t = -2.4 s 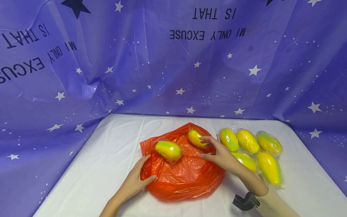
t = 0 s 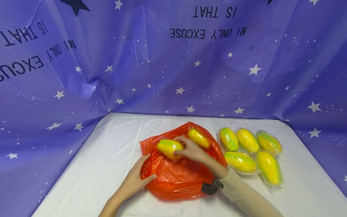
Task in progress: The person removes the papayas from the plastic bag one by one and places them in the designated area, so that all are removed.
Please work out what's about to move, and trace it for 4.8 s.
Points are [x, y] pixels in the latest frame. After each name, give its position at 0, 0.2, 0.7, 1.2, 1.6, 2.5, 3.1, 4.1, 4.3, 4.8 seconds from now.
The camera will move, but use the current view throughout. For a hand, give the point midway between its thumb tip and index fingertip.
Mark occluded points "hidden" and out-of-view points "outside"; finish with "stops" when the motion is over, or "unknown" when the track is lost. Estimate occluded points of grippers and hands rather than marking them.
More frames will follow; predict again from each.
plastic-wrapped yellow-green papaya: [171, 149] [174, 148] [177, 149] [184, 150] [191, 150] [208, 152] [221, 153] [250, 150] [255, 152] [272, 155]
right hand: [172, 147] [174, 146] [179, 146] [187, 149] [194, 149] [212, 150] [228, 151] [258, 150] [264, 152] [280, 155]

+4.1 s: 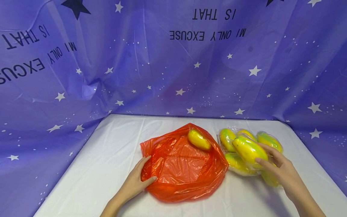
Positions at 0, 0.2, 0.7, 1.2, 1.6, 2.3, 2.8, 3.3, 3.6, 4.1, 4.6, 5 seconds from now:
plastic-wrapped yellow-green papaya: [250, 151] [256, 152] [272, 156] [286, 159] [293, 163] [296, 171] [296, 174] stops
right hand: [258, 151] [264, 153] [281, 156] [294, 158] [301, 161] [305, 170] [306, 176] [305, 179] [305, 181] [306, 179] [302, 165] [284, 152]

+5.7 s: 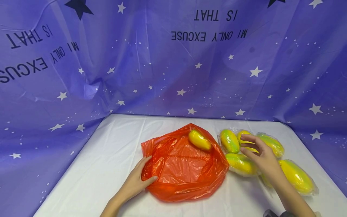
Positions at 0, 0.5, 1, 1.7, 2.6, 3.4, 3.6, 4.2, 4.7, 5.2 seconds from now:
plastic-wrapped yellow-green papaya: [201, 140] [201, 140] [201, 140] [200, 137] [199, 139] [197, 139] [196, 140] [196, 143] [201, 142] [210, 142]
right hand: [240, 143] [213, 144] [208, 143] [204, 137] [202, 140] [200, 138] [199, 139] [198, 141] [204, 141] [213, 141]

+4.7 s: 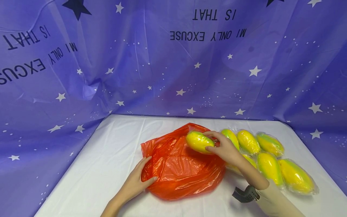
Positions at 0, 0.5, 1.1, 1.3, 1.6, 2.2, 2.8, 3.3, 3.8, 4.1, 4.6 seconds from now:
plastic-wrapped yellow-green papaya: [201, 142] [209, 142] [220, 141] [225, 140] [235, 141] [254, 146] [271, 148] [285, 149] [296, 149] [299, 151] [300, 154]
right hand: [204, 141] [212, 141] [226, 140] [232, 139] [241, 139] [260, 144] [279, 145] [296, 146] [308, 148] [312, 151] [314, 156]

